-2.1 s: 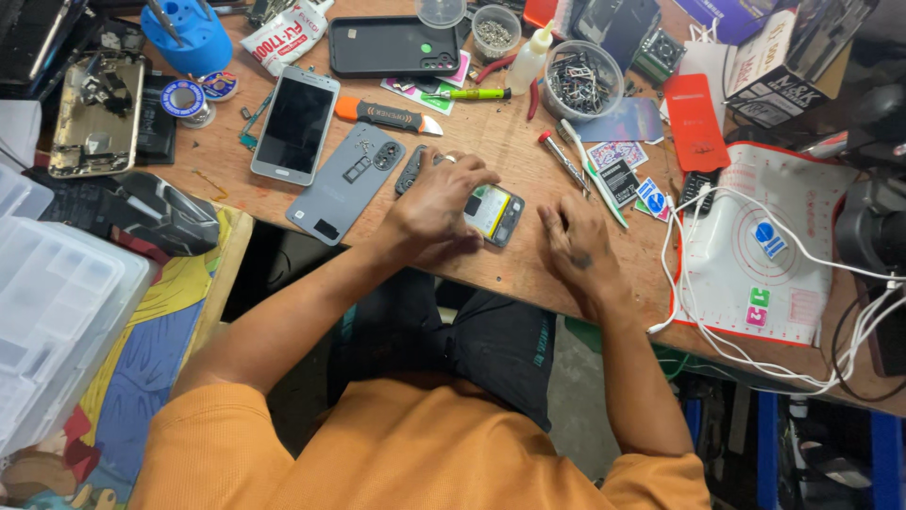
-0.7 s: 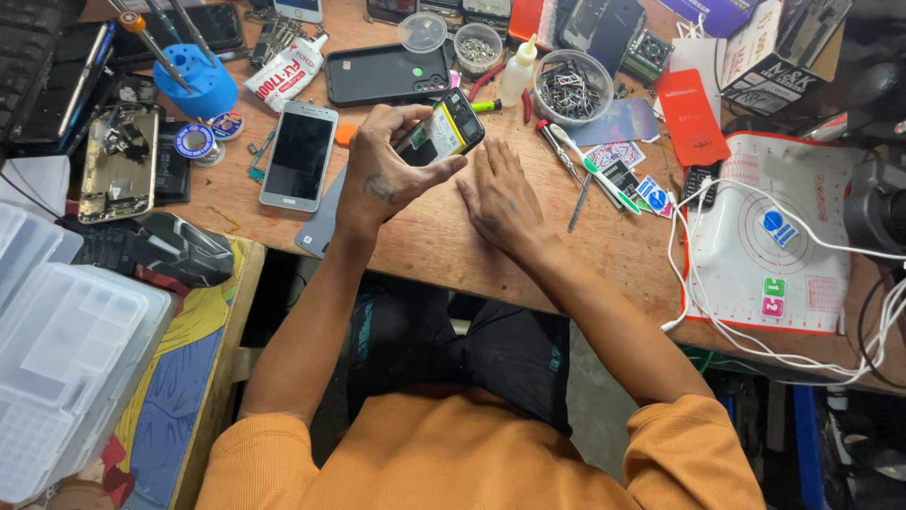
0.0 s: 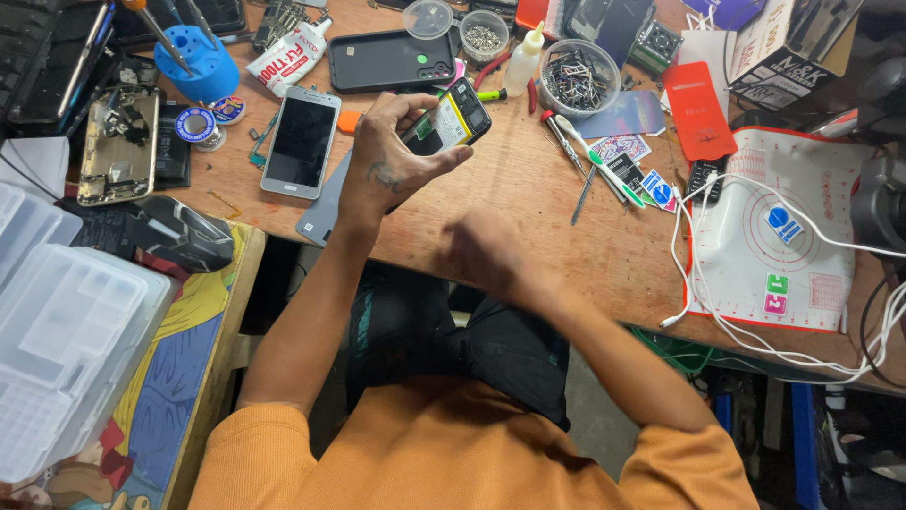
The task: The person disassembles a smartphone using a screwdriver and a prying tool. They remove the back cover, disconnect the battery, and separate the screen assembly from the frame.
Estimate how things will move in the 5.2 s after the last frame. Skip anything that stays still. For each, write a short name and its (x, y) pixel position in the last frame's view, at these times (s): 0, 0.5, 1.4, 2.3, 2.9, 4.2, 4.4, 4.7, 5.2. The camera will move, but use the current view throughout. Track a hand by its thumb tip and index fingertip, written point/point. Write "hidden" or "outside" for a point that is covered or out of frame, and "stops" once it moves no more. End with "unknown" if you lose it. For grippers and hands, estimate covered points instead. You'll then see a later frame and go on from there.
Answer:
black smartphone with exposed yellow-edged battery: (446, 122) (455, 124) (450, 123) (456, 130) (487, 172) (516, 143) (510, 162) (508, 172) (514, 178)
left hand: (470, 153)/(439, 101) (478, 158)/(448, 105) (473, 153)/(439, 102) (475, 162)/(442, 110) (500, 212)/(485, 148) (488, 156)/(483, 136) (500, 169)/(492, 164) (499, 180)/(497, 184) (486, 145)/(487, 148)
right hand: (459, 249)/(450, 238) (480, 255)/(513, 180) (410, 269)/(410, 199) (425, 303)/(413, 281) (536, 212)/(544, 197) (535, 181)/(508, 149) (543, 164)/(511, 160) (509, 193)/(522, 147) (496, 216)/(530, 138)

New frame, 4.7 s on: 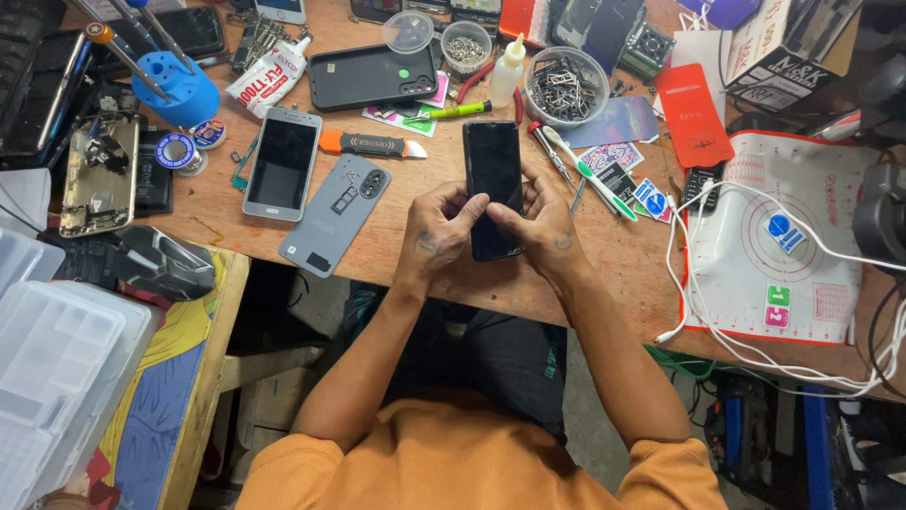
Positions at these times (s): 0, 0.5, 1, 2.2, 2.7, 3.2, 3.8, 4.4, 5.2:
black smartphone with exposed yellow-edged battery: (494, 188) (500, 196) (496, 197) (489, 193) (484, 199) (484, 203) (478, 220) (478, 224) (485, 230)
left hand: (484, 198)/(483, 201) (469, 164)/(471, 166) (470, 161)/(466, 166) (446, 158)/(452, 152) (441, 167)/(443, 176) (437, 175)/(438, 191) (440, 193)/(444, 187) (441, 188)/(444, 185) (448, 220)/(464, 215)
right hand: (495, 210)/(508, 162) (481, 234)/(516, 153) (475, 239)/(513, 154) (470, 245)/(517, 151) (475, 255)/(507, 158) (486, 260)/(505, 161) (498, 271)/(488, 176) (508, 270)/(483, 181) (522, 237)/(473, 184)

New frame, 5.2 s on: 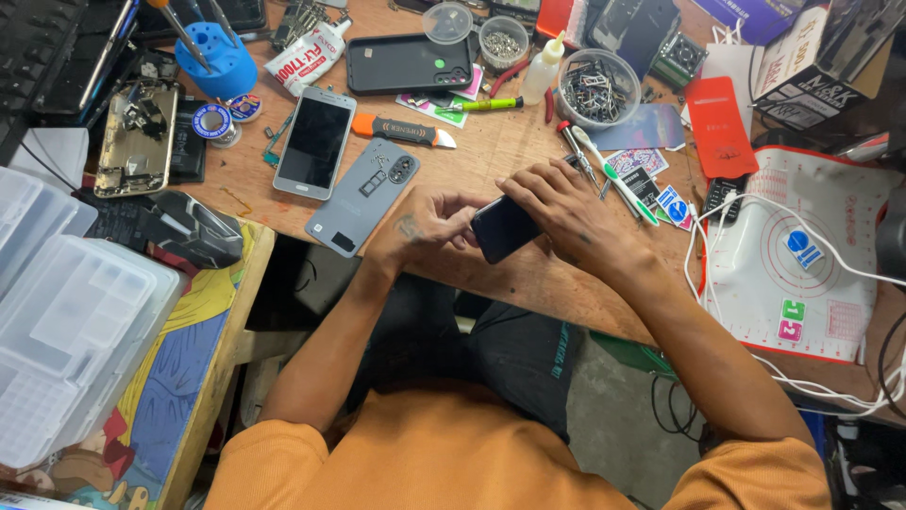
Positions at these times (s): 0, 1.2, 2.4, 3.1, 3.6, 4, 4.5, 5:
black smartphone with exposed yellow-edged battery: (510, 224) (529, 177) (508, 190) (508, 191) (509, 196) (508, 200) (511, 203) (510, 217)
left hand: (474, 211)/(489, 208) (498, 217)/(501, 195) (476, 160)/(471, 132) (463, 158)/(469, 158) (458, 173)/(464, 170) (456, 179)/(466, 172) (459, 187)/(467, 165) (472, 187)/(477, 185)
right hand: (545, 234)/(503, 177) (516, 207)/(532, 156) (489, 249)/(528, 156) (509, 254)/(536, 157) (516, 261)/(534, 160) (522, 265)/(531, 164) (522, 263)/(528, 169) (525, 262)/(508, 180)

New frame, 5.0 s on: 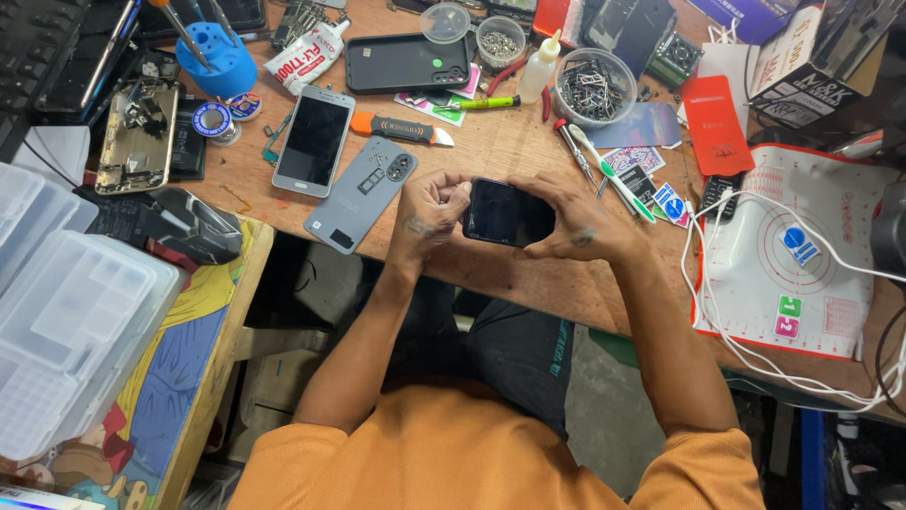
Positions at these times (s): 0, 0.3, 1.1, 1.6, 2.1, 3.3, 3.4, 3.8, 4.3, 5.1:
black smartphone with exposed yellow-edged battery: (510, 214) (509, 213) (511, 224) (512, 177) (527, 162) (518, 178) (518, 179) (515, 179) (512, 184) (512, 189)
left hand: (472, 184)/(477, 183) (467, 188)/(480, 176) (473, 212)/(482, 203) (467, 206)/(475, 185) (496, 216)/(497, 181) (499, 184)/(495, 142) (501, 181)/(498, 142) (489, 166)/(491, 146) (482, 152)/(480, 122) (464, 154)/(469, 144)
right hand: (524, 258)/(507, 177) (532, 251)/(503, 177) (550, 250)/(496, 187) (547, 190)/(568, 127) (499, 210)/(534, 152) (496, 229)/(531, 159) (494, 229)/(533, 158) (489, 236)/(544, 160) (491, 241)/(538, 162) (511, 252)/(539, 164)

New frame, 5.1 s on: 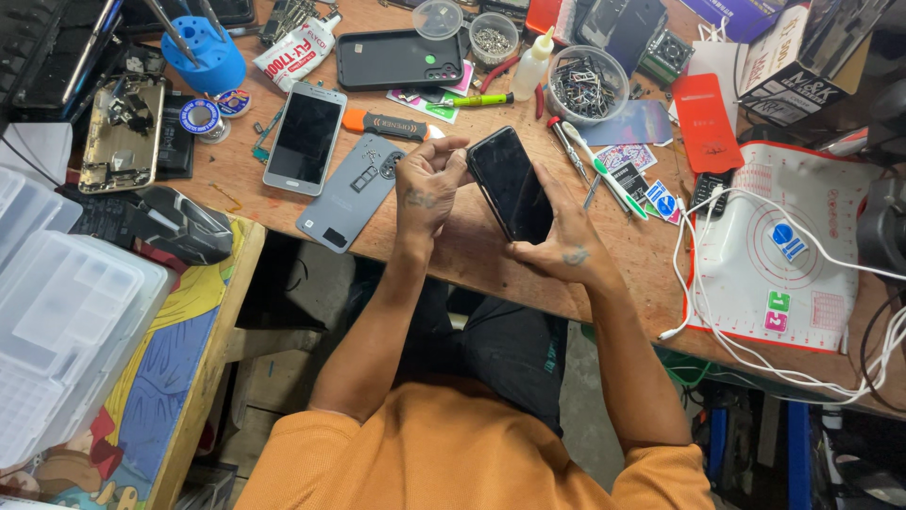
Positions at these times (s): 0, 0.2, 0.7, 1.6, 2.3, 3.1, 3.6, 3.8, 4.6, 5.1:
black smartphone with exposed yellow-edged battery: (511, 187) (513, 190) (528, 182) (518, 201) (517, 210) (514, 212) (514, 210) (511, 211) (506, 237) (506, 237)
black plastic phone midframe: hidden (484, 203) (501, 194) (487, 189) (491, 189) (492, 190) (490, 191) (486, 192) (455, 214) (449, 221)
left hand: (463, 152)/(468, 142) (458, 149)/(467, 140) (484, 151)/(469, 116) (490, 153)/(480, 143) (497, 150)/(487, 147) (498, 152)/(485, 147) (495, 153)/(481, 147) (493, 154)/(470, 147) (443, 163)/(460, 172) (439, 156)/(460, 164)
right hand: (510, 251)/(538, 162) (513, 248)/(527, 164) (547, 219)/(519, 168) (532, 209)/(528, 180) (518, 175)/(522, 174) (500, 176)/(510, 170) (497, 172)/(516, 178) (503, 168)/(520, 174) (466, 105)/(462, 60) (436, 44)/outside

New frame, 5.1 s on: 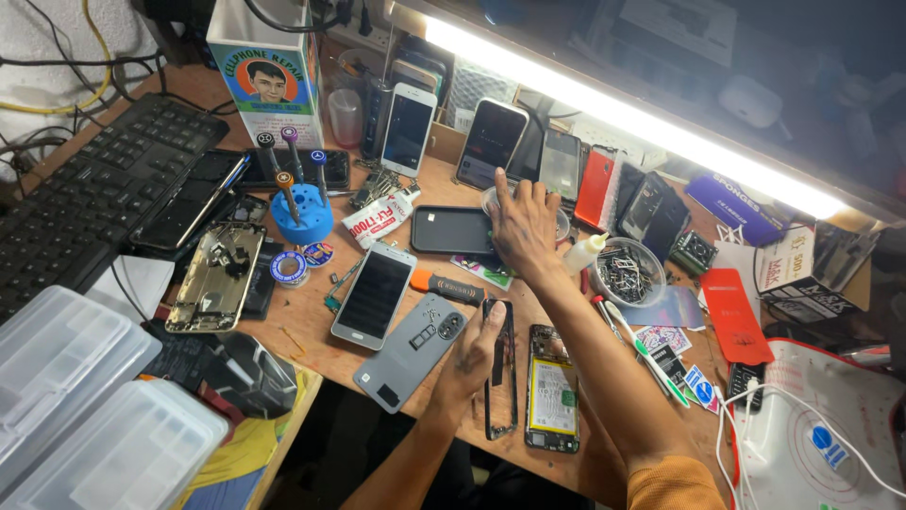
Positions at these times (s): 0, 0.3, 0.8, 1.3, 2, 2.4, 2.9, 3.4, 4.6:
black plastic phone midframe: (500, 368) (495, 364) (490, 367) (492, 365) (457, 360) (463, 369) (476, 367) (469, 362) (469, 362)
left hand: (495, 307)/(508, 310) (490, 302)/(505, 318) (481, 303)/(501, 323) (484, 307)/(500, 321) (477, 294)/(471, 299) (480, 308)/(460, 298) (487, 333)/(465, 299) (546, 398)/(531, 364) (554, 382)/(551, 370)
right hand: (492, 207)/(499, 169) (484, 198)/(494, 164) (497, 241)/(507, 209) (544, 345)/(545, 322) (548, 358)/(550, 337) (578, 354)/(581, 334) (598, 396)/(599, 387) (597, 409)/(594, 378) (589, 373)/(590, 366)

